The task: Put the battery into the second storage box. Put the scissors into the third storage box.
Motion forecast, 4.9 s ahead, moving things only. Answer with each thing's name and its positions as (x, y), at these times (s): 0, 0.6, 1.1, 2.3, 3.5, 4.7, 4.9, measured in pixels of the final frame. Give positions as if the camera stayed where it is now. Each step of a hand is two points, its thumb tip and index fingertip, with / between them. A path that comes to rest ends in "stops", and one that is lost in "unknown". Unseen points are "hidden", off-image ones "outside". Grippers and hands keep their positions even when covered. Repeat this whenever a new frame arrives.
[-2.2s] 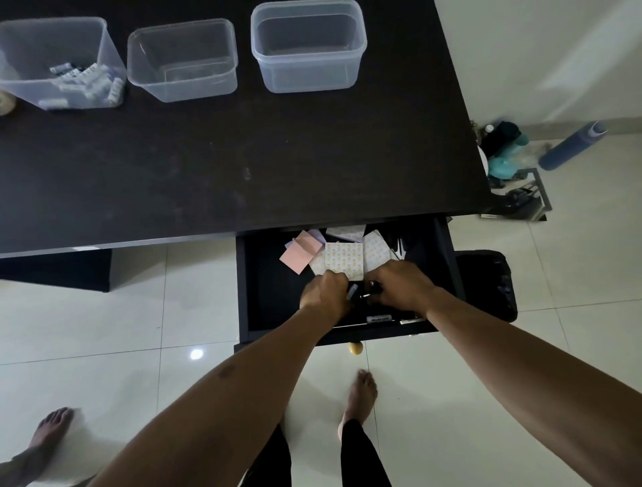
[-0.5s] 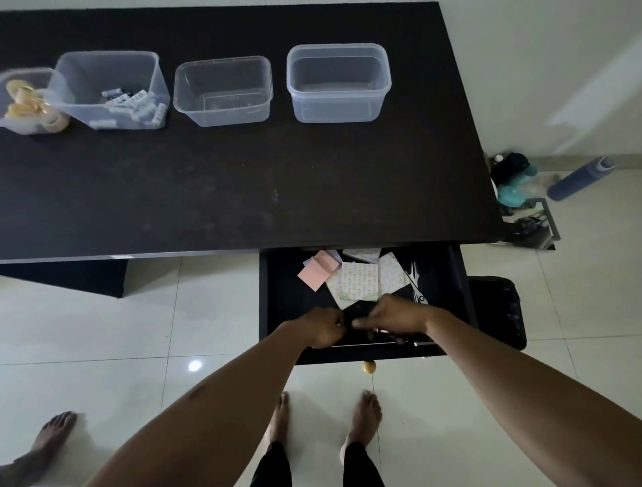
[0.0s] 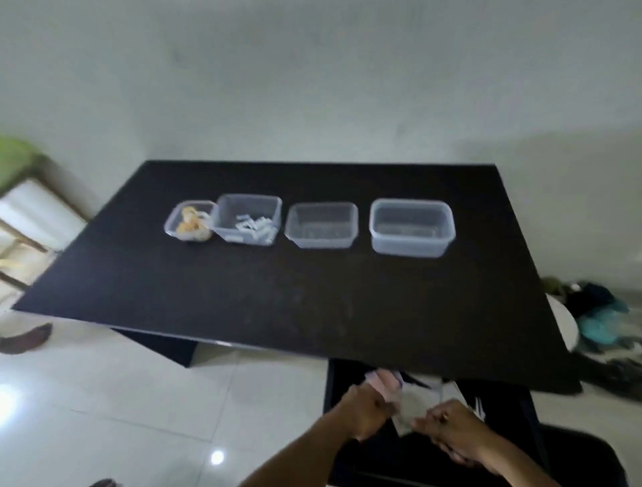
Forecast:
handful of batteries: (327, 358) (235, 236) (241, 222) hidden hidden hidden hidden
handful of batteries: (376, 367) (300, 240) (257, 216) hidden hidden hidden hidden
black-handled scissors: hidden hidden hidden hidden (482, 414) (522, 415) (549, 421)
left hand: (396, 405)/(391, 412) (244, 222)/(242, 227) (239, 209)/(247, 207) (269, 207)/(275, 209) (404, 441)/(404, 397) (464, 420)/(478, 399) (468, 426)/(495, 404)
right hand: (409, 427)/(441, 439) (271, 225)/(287, 238) (252, 209)/(247, 206) (292, 207)/(287, 202) (484, 461)/(488, 415) (521, 414)/(533, 429) (540, 420)/(558, 437)

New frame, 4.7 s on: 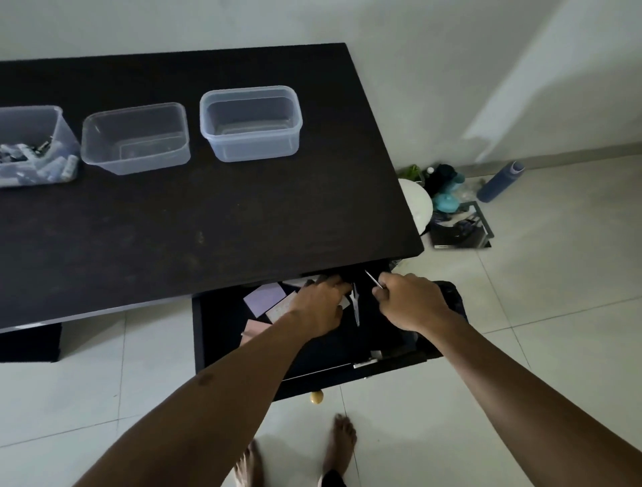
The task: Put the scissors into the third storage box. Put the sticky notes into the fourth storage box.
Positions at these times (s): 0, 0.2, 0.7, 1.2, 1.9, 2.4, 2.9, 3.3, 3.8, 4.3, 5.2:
black-handled scissors: (355, 300) (356, 303) (351, 310) (352, 309) (193, 230) (62, 145) (116, 136) (125, 143) (114, 144) stops
black-handled scissors: (379, 284) (400, 281) (397, 289) (401, 292) (280, 225) (97, 92) (153, 137) (148, 145) stops
left hand: (338, 306)/(349, 283) (344, 309)/(365, 283) (342, 309)/(363, 291) (342, 307)/(351, 296) (189, 237)/(204, 251) (50, 139)/(67, 148) (102, 132)/(114, 135) (118, 128)/(115, 133) (106, 106)/(114, 113) (228, 207)/(237, 212) (258, 306)/(247, 290)
right hand: (378, 284)/(388, 293) (393, 283)/(407, 292) (386, 295)/(400, 290) (388, 289)/(399, 286) (273, 223)/(286, 241) (102, 97)/(120, 124) (137, 132)/(157, 129) (145, 127)/(145, 133) (135, 99)/(132, 102) (244, 199)/(248, 208) (314, 293)/(317, 291)

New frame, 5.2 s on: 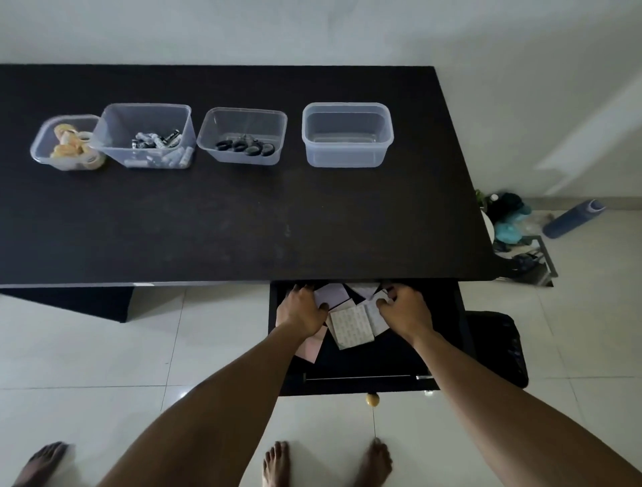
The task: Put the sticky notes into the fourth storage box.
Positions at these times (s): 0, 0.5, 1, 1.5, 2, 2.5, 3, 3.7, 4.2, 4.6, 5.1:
purple sticky note pad: (330, 295) (333, 294) (352, 320) (333, 294) (330, 291) (335, 294) (319, 289) hidden hidden hidden hidden
green sticky note pad: (351, 326) (351, 326) (354, 340) (350, 324) (369, 324) (372, 305) (348, 293) (334, 290) (326, 288) (318, 293) (319, 291)
green sticky note pad: (342, 326) (342, 326) (342, 326) (342, 326) (342, 326) (342, 326) (342, 326) (342, 326) (340, 330) (348, 336) (374, 338)
left hand: (326, 302)/(315, 286) (319, 306)/(320, 305) (339, 322)/(348, 311) (319, 296)/(331, 286) (316, 293)/(328, 277) (322, 296)/(335, 282) (329, 298)/(334, 277) (313, 297)/(332, 270) (303, 290)/(322, 268) (297, 296)/(316, 272) (297, 296)/(315, 272)
right hand: (381, 300)/(383, 298) (378, 312)/(377, 302) (361, 331)/(369, 317) (344, 342)/(365, 317) (394, 322)/(374, 320) (383, 302)/(382, 295) (356, 288)/(370, 283) (375, 296)/(371, 301) (360, 335)/(341, 309) (359, 332)/(345, 328) (407, 340)/(382, 328)

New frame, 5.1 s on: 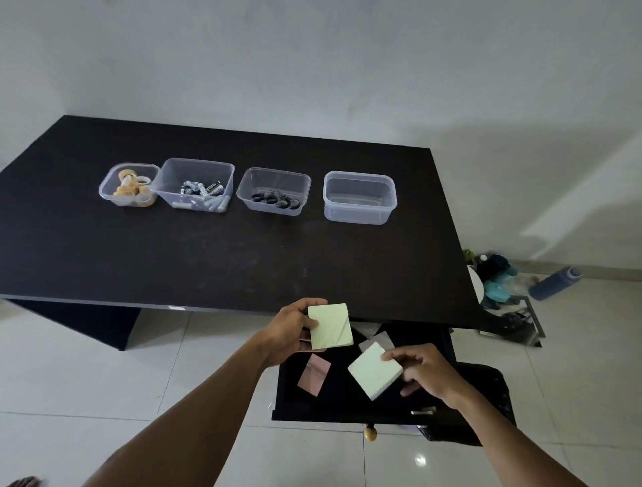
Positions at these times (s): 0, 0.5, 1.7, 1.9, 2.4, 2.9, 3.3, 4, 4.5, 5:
green sticky note pad: (375, 371) (354, 332) (336, 323) (335, 324) (336, 333) hidden hidden hidden hidden hidden
pale yellow sticky note pad: (379, 343) (379, 343) (376, 347) (376, 356) (396, 358) (355, 339) (340, 344) (329, 331) (328, 335) (339, 340)
purple sticky note pad: (367, 328) (367, 328) (367, 328) (367, 328) (367, 328) (367, 328) (367, 328) (364, 333) (370, 363) (376, 336)
left hand: (313, 327)/(329, 308) (322, 320)/(341, 307) (325, 322)/(333, 306) (323, 320)/(332, 306) (322, 329)/(332, 313) (331, 318)/(343, 320) (335, 338)/(336, 323) (320, 331)/(325, 320) (316, 331)/(323, 319) (327, 333)/(336, 320)
right hand: (404, 375)/(382, 363) (364, 322)/(363, 304) (367, 372)/(389, 338) (381, 365)/(383, 355) (415, 363)/(406, 362) (371, 341)/(367, 336) (393, 348)/(383, 344) (363, 341)/(374, 333) (383, 367)/(376, 361) (390, 344)/(389, 337)

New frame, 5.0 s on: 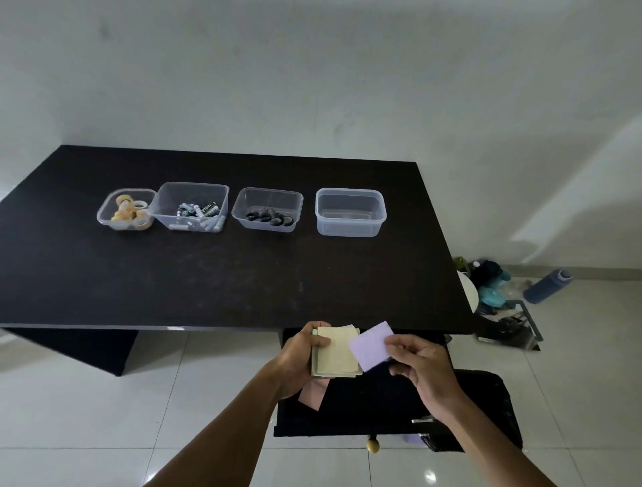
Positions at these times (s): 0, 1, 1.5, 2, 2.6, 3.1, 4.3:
pale yellow sticky note pad: (335, 350) (327, 350) (318, 351) (327, 357) (338, 358) (339, 361) (340, 350)
purple sticky note pad: (372, 345) (321, 328) (312, 328) (321, 336) hidden hidden hidden
pink sticky note pad: (314, 393) (314, 393) (320, 392) (379, 369) (334, 334) (334, 336) hidden
left hand: (325, 345)/(333, 332) (313, 322)/(322, 321) (304, 322)/(313, 322) (313, 327)/(323, 329) (332, 326)/(338, 327) (332, 326)/(340, 328) (334, 322)/(337, 318)
right hand: (386, 353)/(384, 346) (319, 393)/(329, 371) (322, 395)/(328, 378) (386, 376)/(387, 367) (339, 338)/(347, 330) (355, 327)/(350, 338) (348, 327)/(354, 323)

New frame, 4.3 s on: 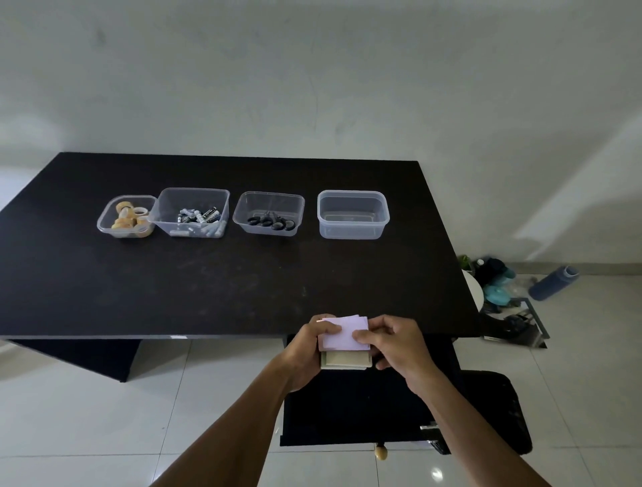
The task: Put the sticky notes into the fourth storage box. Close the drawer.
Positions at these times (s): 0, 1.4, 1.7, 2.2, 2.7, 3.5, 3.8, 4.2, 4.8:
purple sticky note pad: (344, 333) (357, 179) (354, 201) (350, 209) stops
pale yellow sticky note pad: (346, 357) (360, 198) (355, 218) (349, 225) stops
left hand: (339, 330)/(342, 324) (354, 179)/(349, 177) (347, 199)/(346, 204) (349, 205)/(345, 209) (344, 186)/(345, 185) (332, 332)/(333, 325) (335, 308)/(329, 286) (330, 313)/(324, 285) (329, 311)/(322, 282)
right hand: (354, 334)/(359, 330) (366, 177)/(371, 179) (358, 197)/(360, 201) (358, 205)/(360, 202) (375, 185)/(373, 184) (389, 408)/(389, 415) (394, 458)/(413, 478) (364, 443)/(379, 468) (371, 442)/(375, 458)

